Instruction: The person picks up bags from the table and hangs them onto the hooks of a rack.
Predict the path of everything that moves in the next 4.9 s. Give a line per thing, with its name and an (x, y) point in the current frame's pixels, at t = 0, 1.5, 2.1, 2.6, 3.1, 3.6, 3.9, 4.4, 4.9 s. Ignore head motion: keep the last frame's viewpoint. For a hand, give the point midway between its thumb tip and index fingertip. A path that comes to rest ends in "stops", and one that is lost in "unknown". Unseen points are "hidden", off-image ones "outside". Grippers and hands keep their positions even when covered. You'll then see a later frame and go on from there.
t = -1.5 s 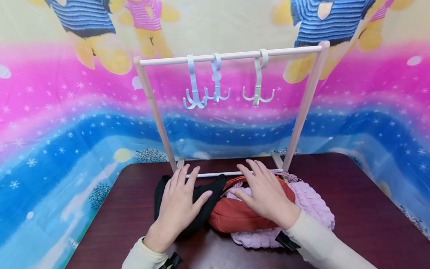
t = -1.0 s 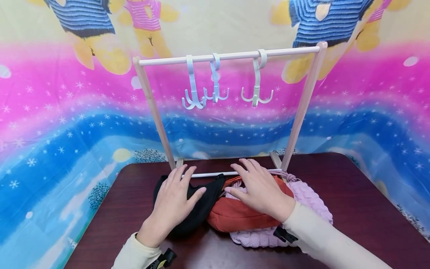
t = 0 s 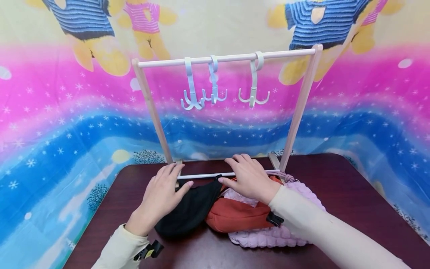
left hand: (190, 175) (175, 166) (172, 166) (171, 167) (170, 168) (169, 173) (171, 174) (172, 176) (173, 179)
right hand: (225, 170) (218, 165) (215, 164) (212, 166) (215, 169) (215, 172) (216, 174) (216, 176) (217, 179)

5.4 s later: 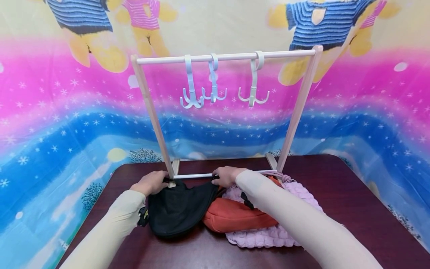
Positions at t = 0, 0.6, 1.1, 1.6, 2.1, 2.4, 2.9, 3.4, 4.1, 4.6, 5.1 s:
black crescent shoulder bag: (179, 209) (180, 211) (178, 215) (178, 218) stops
left hand: (170, 181) (166, 181) (165, 187) (166, 183) (166, 179) (165, 178) stops
right hand: (213, 180) (215, 180) (217, 185) (219, 187) (216, 183) (215, 182) (217, 180) (216, 180) (217, 180) stops

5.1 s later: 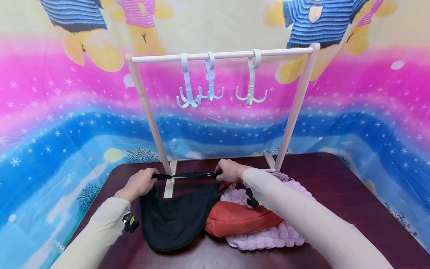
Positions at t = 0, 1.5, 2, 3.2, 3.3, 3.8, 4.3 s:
left hand: (159, 178) (156, 176) (156, 176) (153, 171) (152, 171) (153, 166) (153, 165)
right hand: (217, 178) (218, 178) (219, 176) (218, 173) (218, 171) stops

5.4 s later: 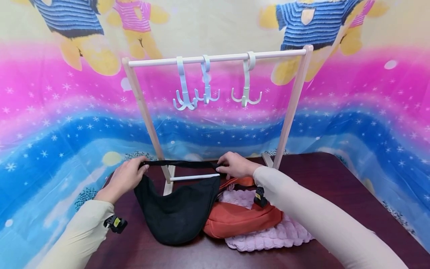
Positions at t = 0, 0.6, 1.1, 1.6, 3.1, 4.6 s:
black crescent shoulder bag: (175, 216) (176, 215) (178, 213) (179, 211) (183, 205) (186, 200)
left hand: (150, 164) (149, 162) (149, 159) (149, 158) (150, 151) (152, 146)
right hand: (218, 168) (218, 167) (220, 166) (221, 164) (226, 157) (227, 149)

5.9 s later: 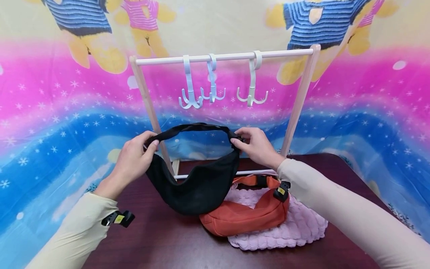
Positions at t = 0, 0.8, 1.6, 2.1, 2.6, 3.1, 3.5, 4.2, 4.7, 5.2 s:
black crescent shoulder bag: (192, 193) (193, 188) (192, 187) (190, 183) (189, 182) (188, 180) stops
left hand: (161, 140) (161, 140) (161, 135) (159, 129) (161, 125) (162, 121) (163, 119) (164, 118) (166, 118) (168, 119)
right hand: (234, 139) (234, 136) (233, 130) (232, 124) (229, 122) (226, 121) (224, 119) stops

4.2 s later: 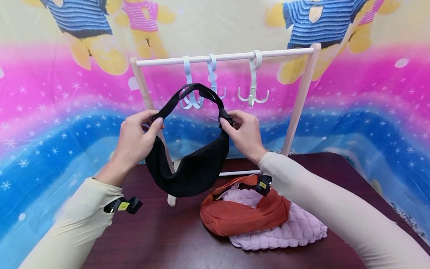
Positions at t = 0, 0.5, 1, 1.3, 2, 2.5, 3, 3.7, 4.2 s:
black crescent shoulder bag: (187, 175) (188, 174) (189, 177) (189, 176) (190, 179) (190, 181) stops
left hand: (164, 118) (166, 118) (168, 120) (169, 121) (168, 124) (169, 126) (170, 128) stops
right hand: (222, 118) (222, 117) (222, 120) (222, 120) (223, 122) (223, 124) (223, 126) stops

